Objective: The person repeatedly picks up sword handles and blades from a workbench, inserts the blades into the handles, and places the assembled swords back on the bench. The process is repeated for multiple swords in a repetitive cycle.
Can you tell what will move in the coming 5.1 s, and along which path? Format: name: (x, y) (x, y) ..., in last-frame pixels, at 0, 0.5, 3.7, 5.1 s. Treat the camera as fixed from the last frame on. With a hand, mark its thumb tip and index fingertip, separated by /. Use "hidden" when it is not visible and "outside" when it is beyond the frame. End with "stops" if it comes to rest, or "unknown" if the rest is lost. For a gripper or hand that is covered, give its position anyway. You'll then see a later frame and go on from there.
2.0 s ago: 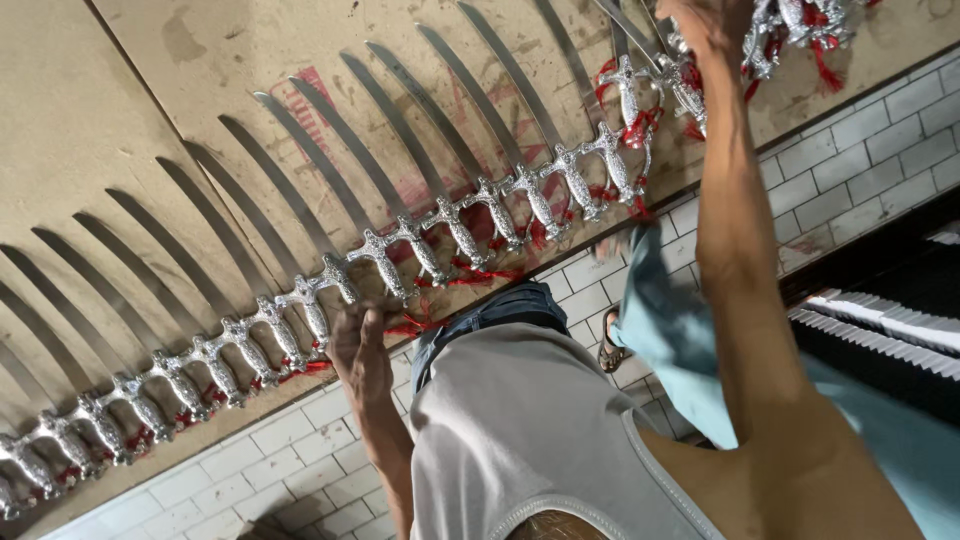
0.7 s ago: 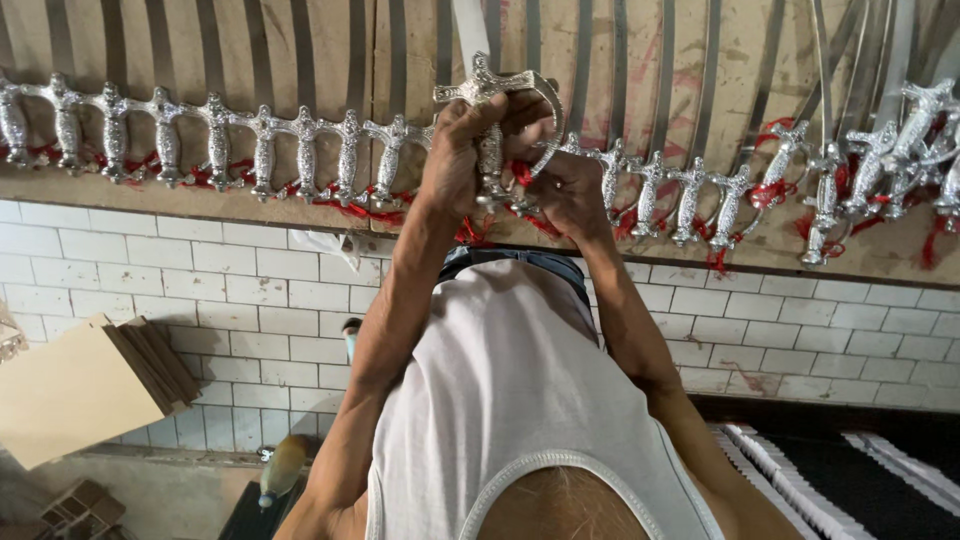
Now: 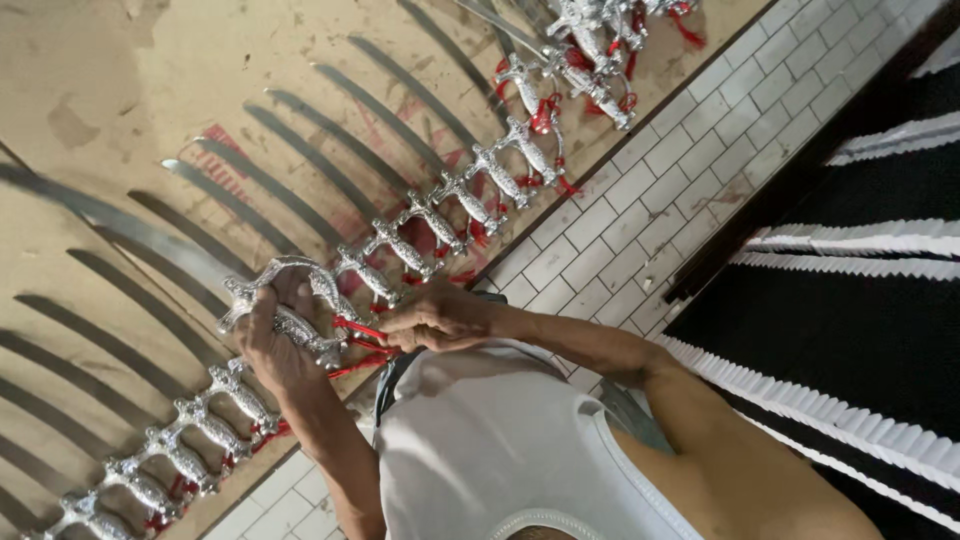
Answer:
curved sword with silver hilt and red tassel: (233, 294) (357, 240) outside hidden
left hand: (260, 291)/(281, 278) (388, 304)/(391, 298) outside (337, 321)/(326, 306)
right hand: (408, 333)/(379, 329) (382, 255)/(354, 236) unknown

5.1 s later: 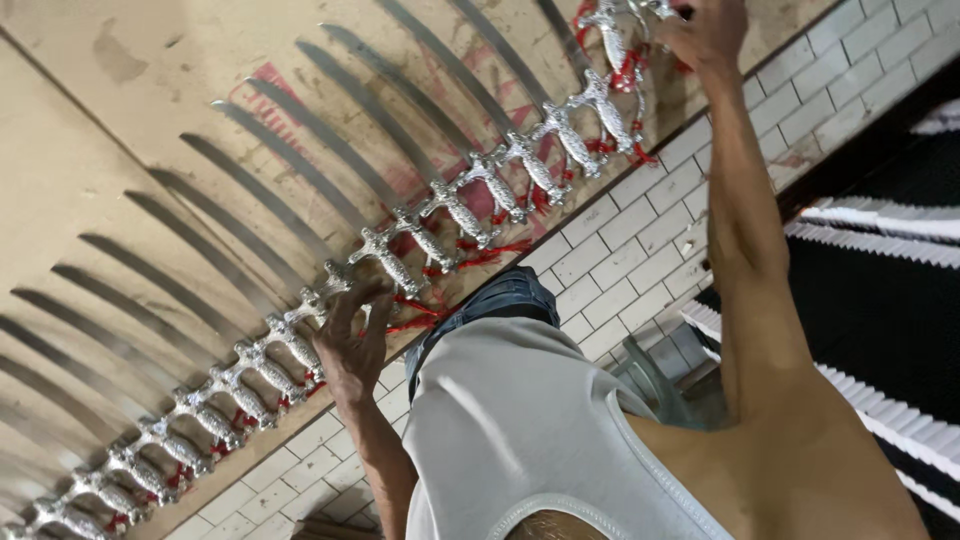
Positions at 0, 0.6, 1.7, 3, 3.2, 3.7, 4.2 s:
curved sword with silver hilt and red tassel: (654, 9) (338, 175) (277, 240) (263, 272) (270, 273) (253, 290) (262, 301)
left hand: (387, 298)/(377, 282) (378, 180)/(405, 181) (313, 250)/(312, 236) (301, 288)/(310, 250) (309, 290)/(307, 254) (291, 299)/(299, 286) (310, 296)/(330, 274)
right hand: (664, 27)/outside (425, 205)/(410, 175) (387, 274)/(350, 262) (399, 260)/(402, 269) (394, 274)/(401, 286) (443, 293)/(413, 295) (428, 329)/(433, 325)

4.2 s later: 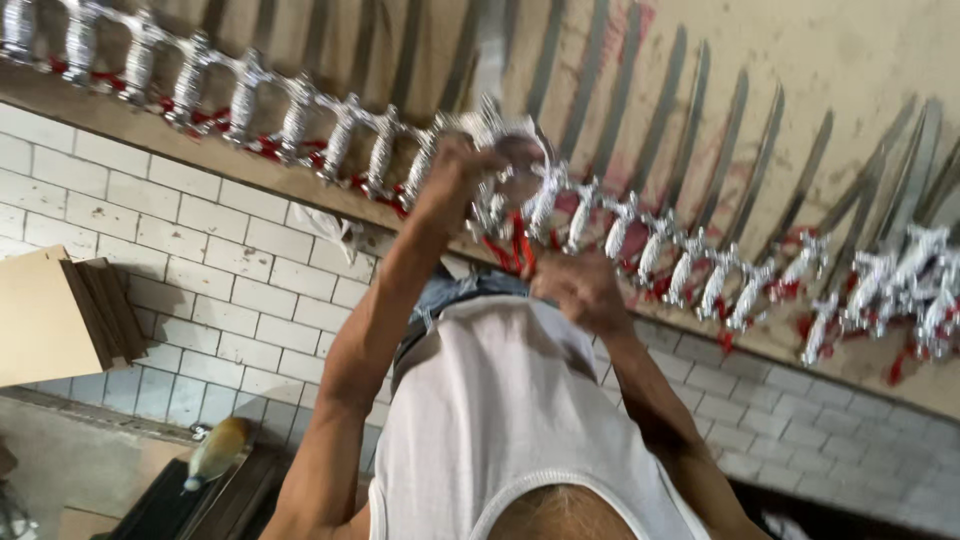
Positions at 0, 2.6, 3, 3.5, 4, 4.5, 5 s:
curved sword with silver hilt and red tassel: (490, 123) outside stops
curved sword with silver hilt: hidden hidden hidden hidden (848, 283) (687, 177) (410, 68)
left hand: (510, 161)/(529, 167) (176, 18)/outside (355, 112)/(357, 95) (580, 270)/(589, 250) (620, 290)/(629, 277) (645, 240)/(654, 180) outside/(346, 8)
right hand: (535, 275)/(536, 277) outside (671, 176)/(689, 167) unknown

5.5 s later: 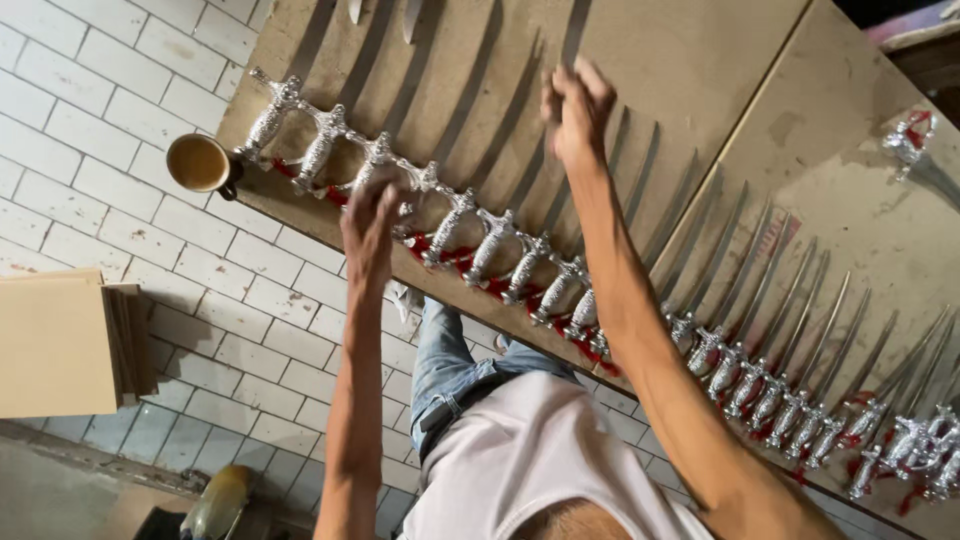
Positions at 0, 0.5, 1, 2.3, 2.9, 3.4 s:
curved sword with silver hilt: (578, 27) (464, 23) (467, 38) stops
curved sword with silver hilt and red tassel: hidden hidden hidden hidden (759, 308) (724, 298)
left hand: (394, 192)/(396, 175) (352, 271)/(356, 258) (360, 256)/(364, 243) (741, 395)/(734, 387) (781, 348)/(741, 339) (769, 355)/(778, 339)
right hand: (557, 69)/(554, 63) outside (543, 52)/(549, 64) unknown

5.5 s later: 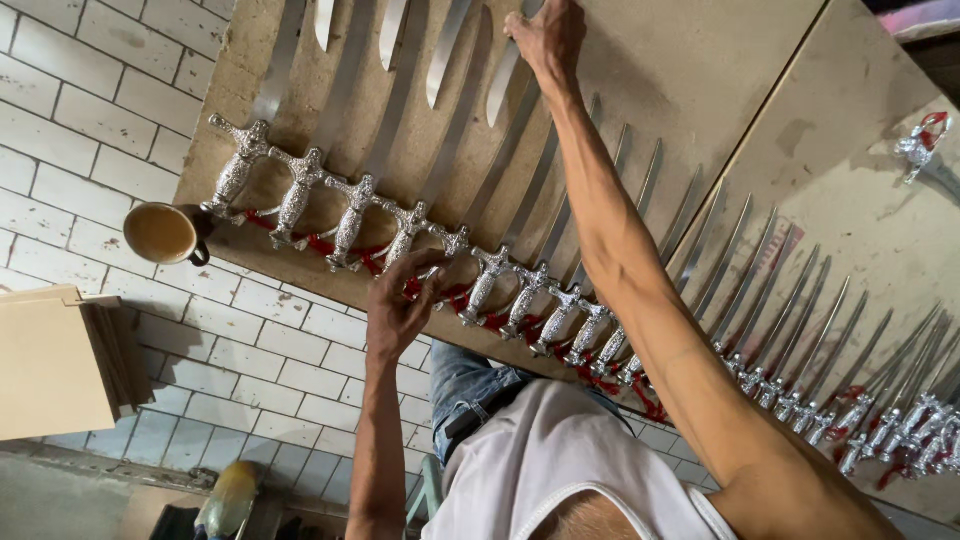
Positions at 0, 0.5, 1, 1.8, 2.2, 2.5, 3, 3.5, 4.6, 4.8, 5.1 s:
curved sword with silver hilt and red tassel: (507, 63) (505, 75) (502, 87) stops
curved sword with silver hilt and red tassel: hidden hidden hidden (880, 428) (876, 399) (903, 397) (770, 362) (769, 391) (756, 374) (760, 375) (763, 345)
left hand: (443, 276)/(441, 256) (458, 282)/(456, 260) (445, 292)/(436, 266) (684, 379)/(688, 368) (741, 439)/(744, 423) (754, 424)/(748, 395) (773, 389)/(755, 361) (756, 406)/(727, 396) (754, 395)/(730, 383) (759, 395)/(737, 383) (766, 366)/(754, 344)

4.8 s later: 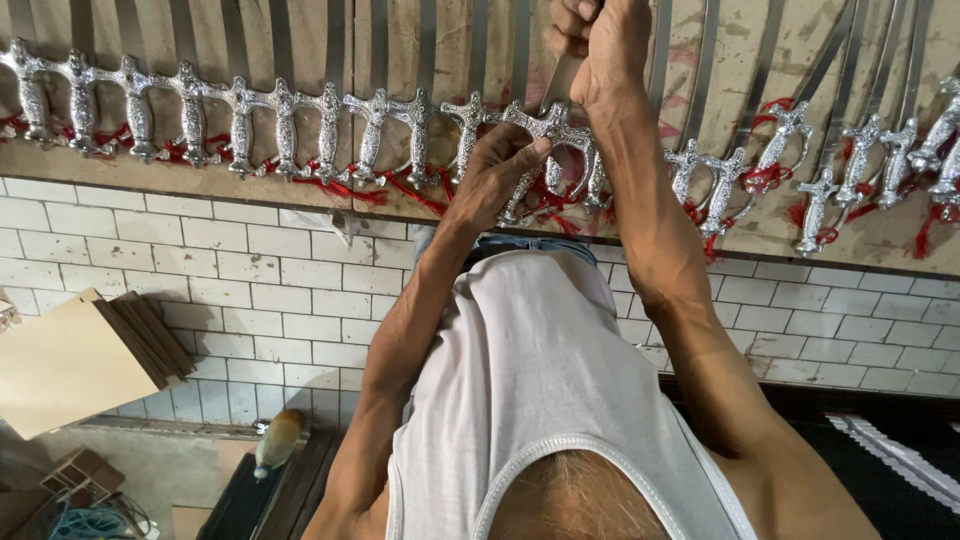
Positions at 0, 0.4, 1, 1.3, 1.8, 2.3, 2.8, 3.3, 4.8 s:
curved sword with silver hilt and red tassel: (552, 120) (488, 62) (457, 42) (450, 43) (445, 48) (478, 128) outside outside outside
left hand: (545, 142)/(542, 146) (492, 85)/(497, 70) (464, 63)/(445, 11) (457, 69)/(437, 21) (462, 75)/(477, 80) (419, 171)/(414, 172) outside (184, 188)/(193, 174) (178, 126)/(173, 105)
right hand: outside/(597, 4) (536, 139)/(541, 107) (536, 137)/(532, 122) (520, 158)/(517, 156) (539, 191)/(519, 187) (525, 136)/(504, 93) outside outside outside

